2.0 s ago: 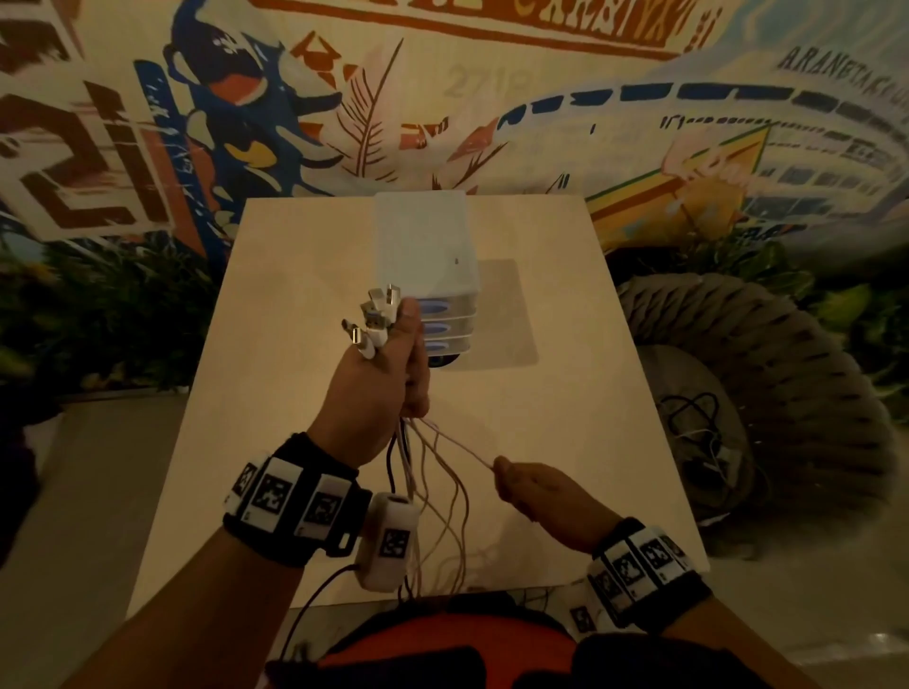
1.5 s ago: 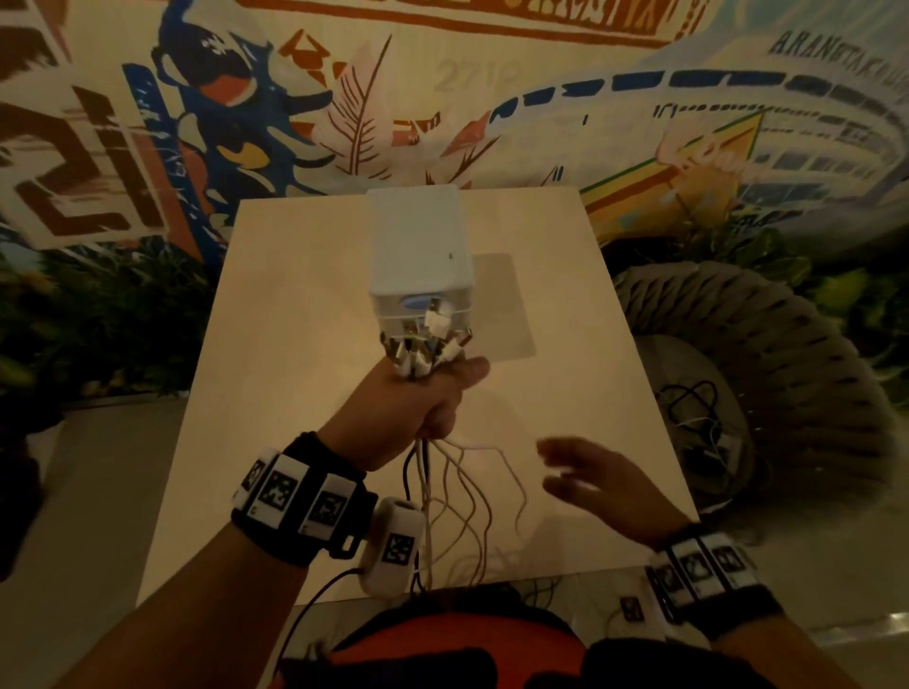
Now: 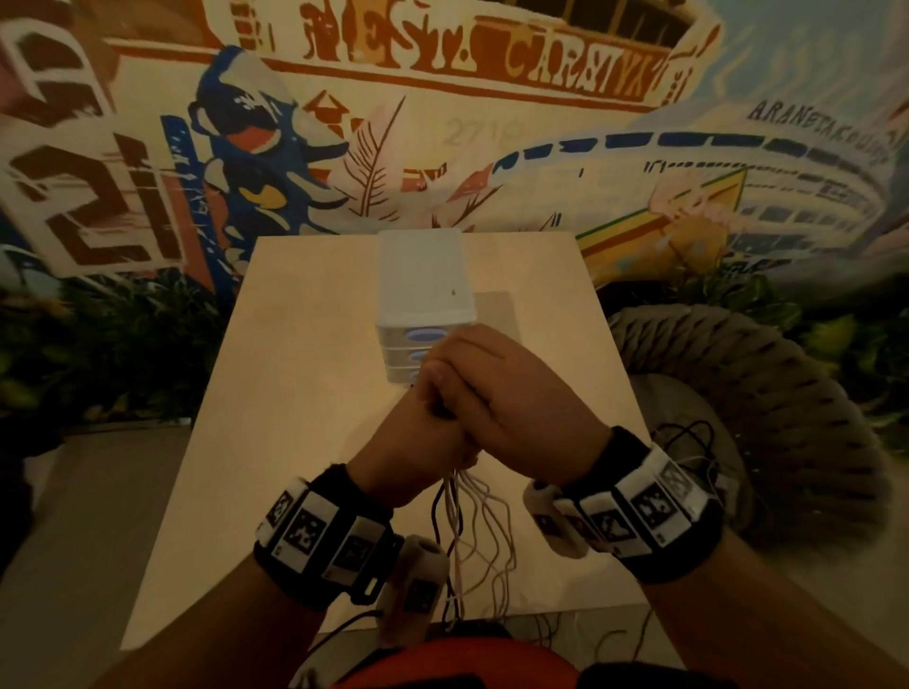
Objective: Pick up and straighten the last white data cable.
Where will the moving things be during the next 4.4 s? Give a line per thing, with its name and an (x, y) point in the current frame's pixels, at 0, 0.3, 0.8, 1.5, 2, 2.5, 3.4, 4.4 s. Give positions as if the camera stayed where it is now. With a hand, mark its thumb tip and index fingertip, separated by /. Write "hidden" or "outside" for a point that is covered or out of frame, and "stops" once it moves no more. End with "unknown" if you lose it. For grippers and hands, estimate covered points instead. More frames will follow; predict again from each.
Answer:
bundle of white and black data cables: (457, 490) (450, 474) (463, 463) (413, 423) (453, 412) (445, 349) (481, 343) (486, 323)
left hand: (470, 432)/(460, 432) (484, 397)/(479, 404) (485, 374)/(484, 389) (319, 281)/(324, 293) (422, 254)/(417, 276) (446, 230)/(442, 249) (432, 230)/(444, 244) (470, 324)/(490, 273)
right hand: (438, 363)/(431, 387) (448, 371)/(414, 321) (420, 486)/(467, 505) (533, 507)/(579, 529) (567, 586)/(553, 530) (431, 368)/(464, 398) (532, 345)/(542, 389) (486, 308)/(504, 343)

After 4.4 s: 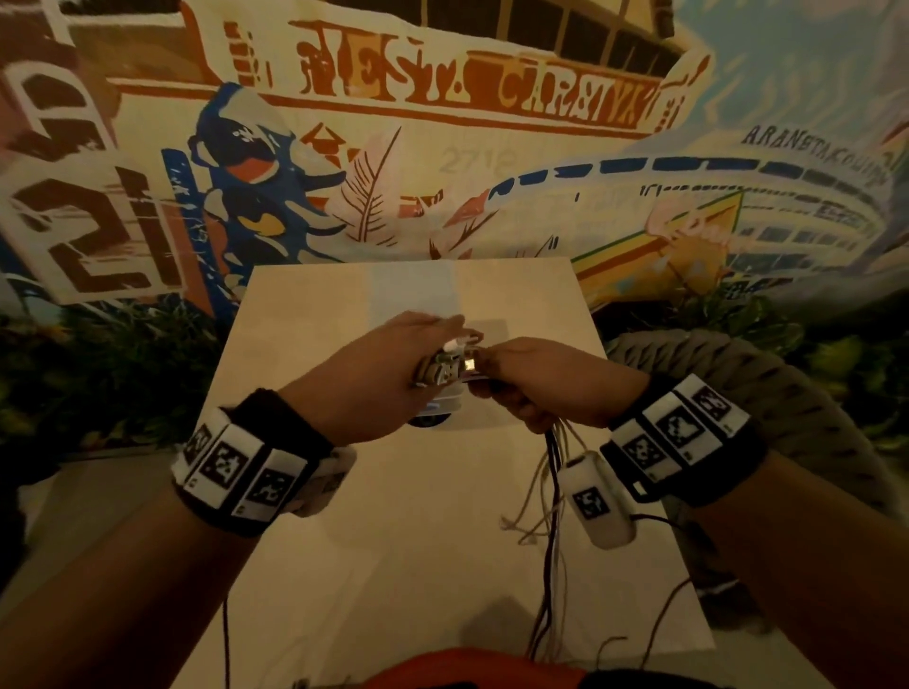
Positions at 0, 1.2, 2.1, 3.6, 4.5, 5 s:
bundle of white and black data cables: (469, 372) (443, 368) (410, 380) (456, 402) (462, 353) (407, 335)
left hand: (452, 374)/(474, 320) (459, 407)/(457, 313) (427, 298)/(405, 346) (454, 410)/(423, 404) (484, 413)/(497, 350) (438, 280)/(433, 311)
right hand: (469, 357)/(487, 394) (454, 392)/(467, 412) (452, 420)/(473, 455) (450, 432)/(462, 439) (447, 388)/(464, 418) (440, 422)/(462, 455)

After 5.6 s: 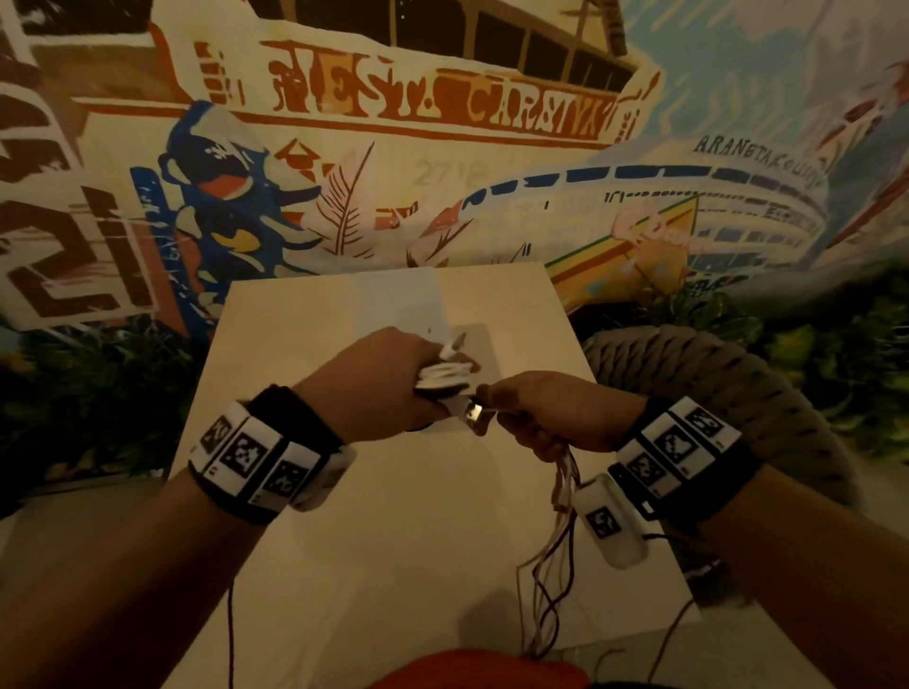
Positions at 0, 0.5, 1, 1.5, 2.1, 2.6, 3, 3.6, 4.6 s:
bundle of white and black data cables: (452, 384) (470, 417) (458, 400) (461, 374) (448, 354) (425, 364) (470, 407) (514, 440) (477, 371)
left hand: (468, 397)/(464, 377) (472, 411)/(460, 400) (442, 403)/(422, 406) (463, 423)/(464, 337) (487, 323)/(497, 339) (472, 378)/(478, 353) (478, 411)/(469, 417) (481, 424)/(464, 432) (506, 414)/(513, 388)
right hand: (477, 384)/(484, 435) (445, 381)/(479, 438) (440, 438)/(459, 433) (468, 401)/(492, 424) (445, 427)/(439, 415) (472, 399)/(465, 438) (500, 390)/(474, 441) (467, 447)/(473, 442) (483, 403)/(478, 421)

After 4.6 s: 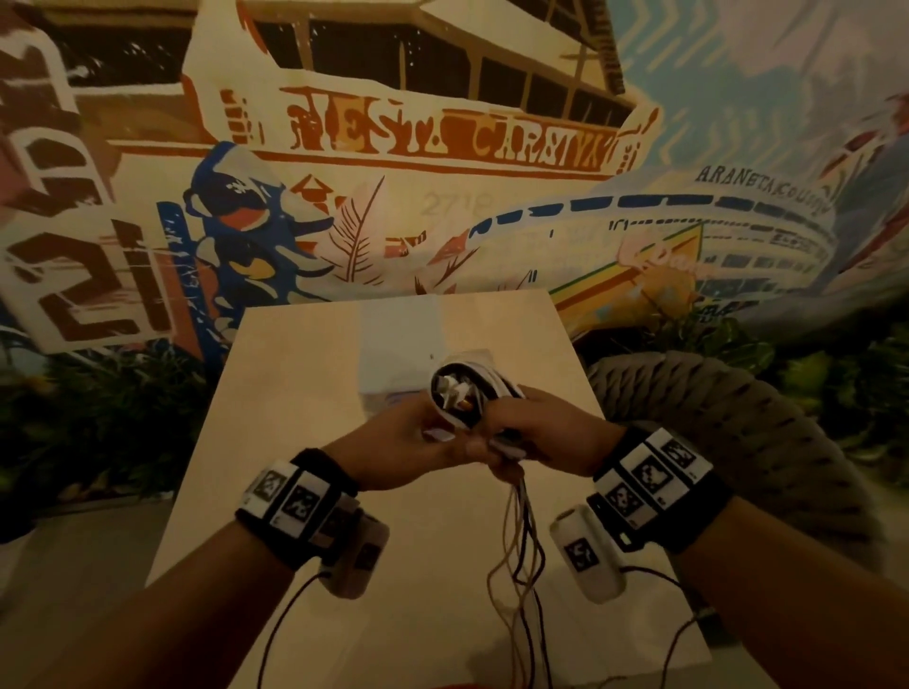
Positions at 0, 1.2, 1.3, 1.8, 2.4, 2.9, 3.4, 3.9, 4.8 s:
bundle of white and black data cables: (469, 398) (460, 417) (461, 418) (491, 457) (459, 381) (449, 374) (376, 330) (452, 409) (457, 408)
left hand: (494, 440)/(504, 415) (455, 414)/(447, 420) (456, 421)/(458, 407) (472, 429)/(457, 435) (465, 429)/(461, 340) (492, 407)/(504, 383) (428, 330)/(427, 337) (468, 427)/(448, 408) (453, 414)/(423, 420)
right hand: (474, 429)/(469, 447) (506, 373)/(494, 423) (498, 363)/(492, 403) (460, 468)/(476, 463) (471, 418)/(486, 434) (448, 432)/(423, 396) (461, 424)/(466, 451) (491, 331)/(469, 438) (447, 443)/(472, 444)

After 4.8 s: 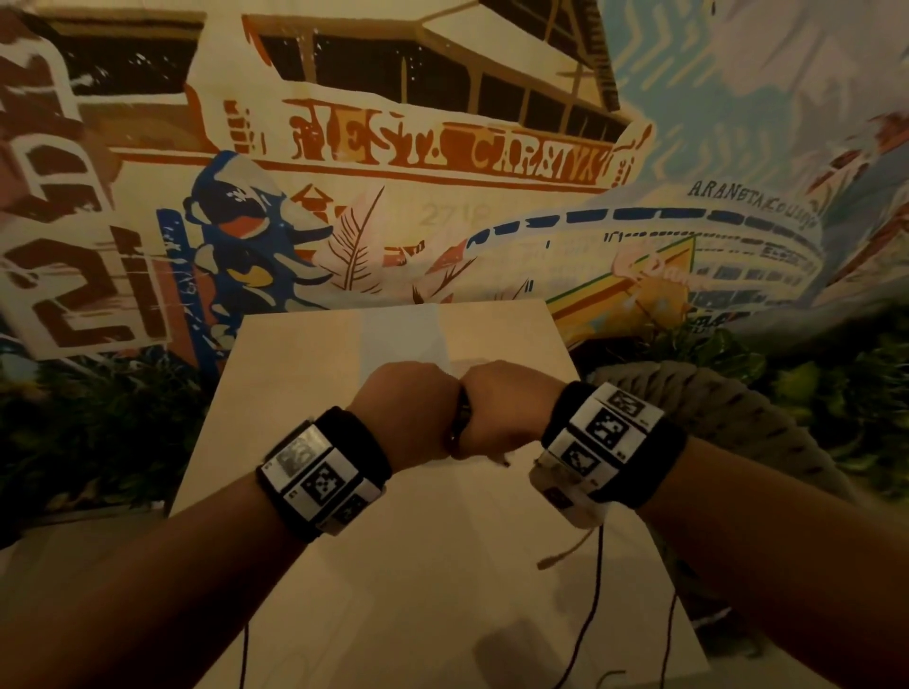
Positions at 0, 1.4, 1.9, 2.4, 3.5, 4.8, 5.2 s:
bundle of white and black data cables: (460, 416) (398, 345) (452, 417) (468, 421) (445, 370) (458, 417) (470, 442)
left hand: (456, 422)/(427, 428) (444, 345)/(453, 345) (452, 420)/(451, 410) (462, 424)/(435, 410) (471, 386)/(495, 378) (459, 430)/(454, 421) (455, 443)/(447, 430)
right hand: (451, 451)/(475, 452) (455, 433)/(463, 460) (476, 408)/(470, 431) (432, 445)/(455, 444) (442, 418)/(409, 387) (475, 422)/(481, 454) (472, 408)/(453, 463)

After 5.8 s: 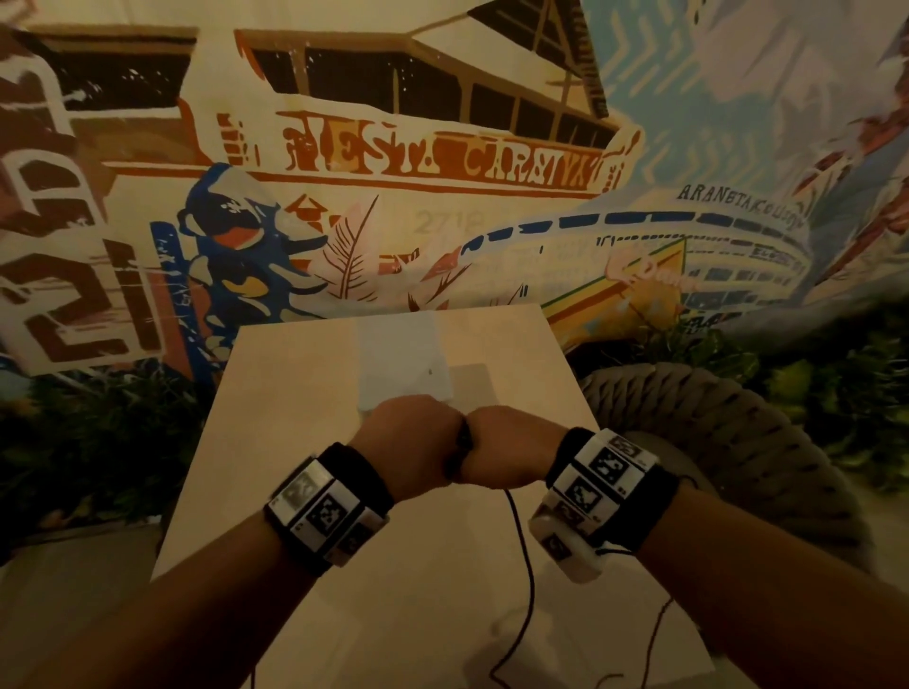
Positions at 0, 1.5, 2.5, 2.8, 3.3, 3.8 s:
bundle of white and black data cables: (463, 443) (400, 363) (439, 413) (447, 405) (467, 401) (477, 404)
left hand: (451, 454)/(443, 449) (443, 377)/(436, 351) (458, 431)/(440, 417) (469, 403)/(463, 389) (507, 409)/(497, 378) (508, 440)/(506, 381)
right hand: (452, 468)/(473, 476) (477, 446)/(473, 478) (463, 433)/(457, 428) (453, 471)/(435, 417) (451, 430)/(449, 393) (449, 410)/(441, 403)

